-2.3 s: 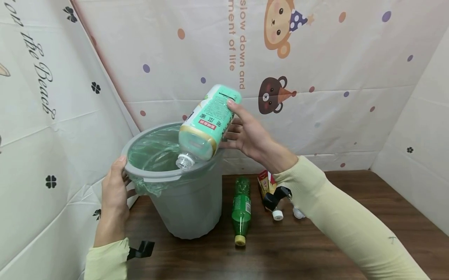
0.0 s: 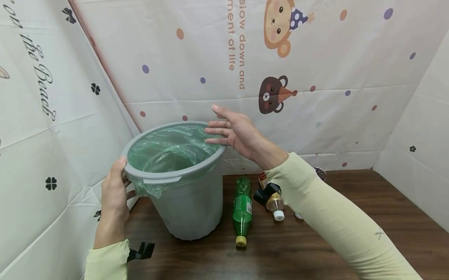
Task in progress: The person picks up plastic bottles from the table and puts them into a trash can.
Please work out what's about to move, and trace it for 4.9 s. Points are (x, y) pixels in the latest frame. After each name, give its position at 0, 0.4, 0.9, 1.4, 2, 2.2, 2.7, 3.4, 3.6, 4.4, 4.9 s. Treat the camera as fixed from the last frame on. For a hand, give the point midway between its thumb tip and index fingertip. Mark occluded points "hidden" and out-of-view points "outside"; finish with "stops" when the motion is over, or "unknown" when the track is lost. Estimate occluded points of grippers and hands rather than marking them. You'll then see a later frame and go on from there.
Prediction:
right hand: (215, 107) (221, 109) (237, 111) (262, 116) (287, 125) (291, 128) (303, 134) (320, 141) (323, 144) (334, 152) (335, 166)

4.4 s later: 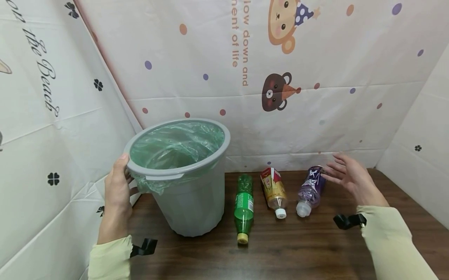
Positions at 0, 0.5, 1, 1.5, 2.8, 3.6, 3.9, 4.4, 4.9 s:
right hand: (338, 151) (339, 165) (335, 176) (328, 181) (321, 183) (319, 184) (320, 184) (320, 181) (322, 177)

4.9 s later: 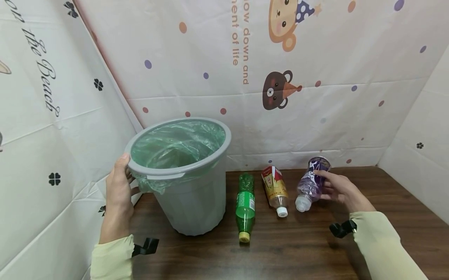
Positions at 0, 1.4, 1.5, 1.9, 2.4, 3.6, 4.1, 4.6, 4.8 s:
purple-label bottle: (312, 182) (299, 165) (297, 163) (291, 157) (284, 152) (260, 140) (250, 137) (244, 132) (241, 130)
right hand: (323, 175) (309, 155) (308, 153) (302, 147) (293, 140) (269, 126) (259, 121) (253, 116) (251, 113)

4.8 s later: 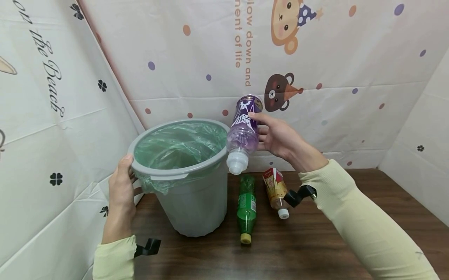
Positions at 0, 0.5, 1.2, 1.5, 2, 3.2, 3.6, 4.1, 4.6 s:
purple-label bottle: (244, 131) (236, 125) (223, 119) (220, 117) (212, 118) (196, 158) stops
right hand: (253, 115) (247, 108) (235, 105) (231, 104) (221, 104) (216, 106) (215, 107) (224, 105) (237, 105)

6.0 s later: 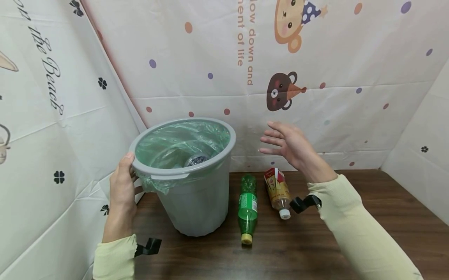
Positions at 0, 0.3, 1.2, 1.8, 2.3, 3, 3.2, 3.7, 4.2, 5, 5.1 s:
right hand: (272, 122) (277, 125) (289, 144) (294, 152) (294, 164) (291, 172) (288, 175) (282, 181) stops

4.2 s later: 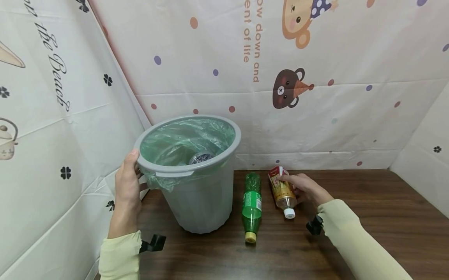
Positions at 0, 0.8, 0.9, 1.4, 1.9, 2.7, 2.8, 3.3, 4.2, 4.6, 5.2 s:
bottle with red and gold label: (283, 191) (282, 191) (283, 191) (284, 186) (283, 180) (280, 173) (279, 171) (277, 163) (270, 147) (265, 139) (259, 129)
right hand: (287, 182) (287, 182) (288, 182) (289, 177) (286, 170) (285, 162) (285, 160) (285, 151) (278, 134) (275, 127) (269, 116)

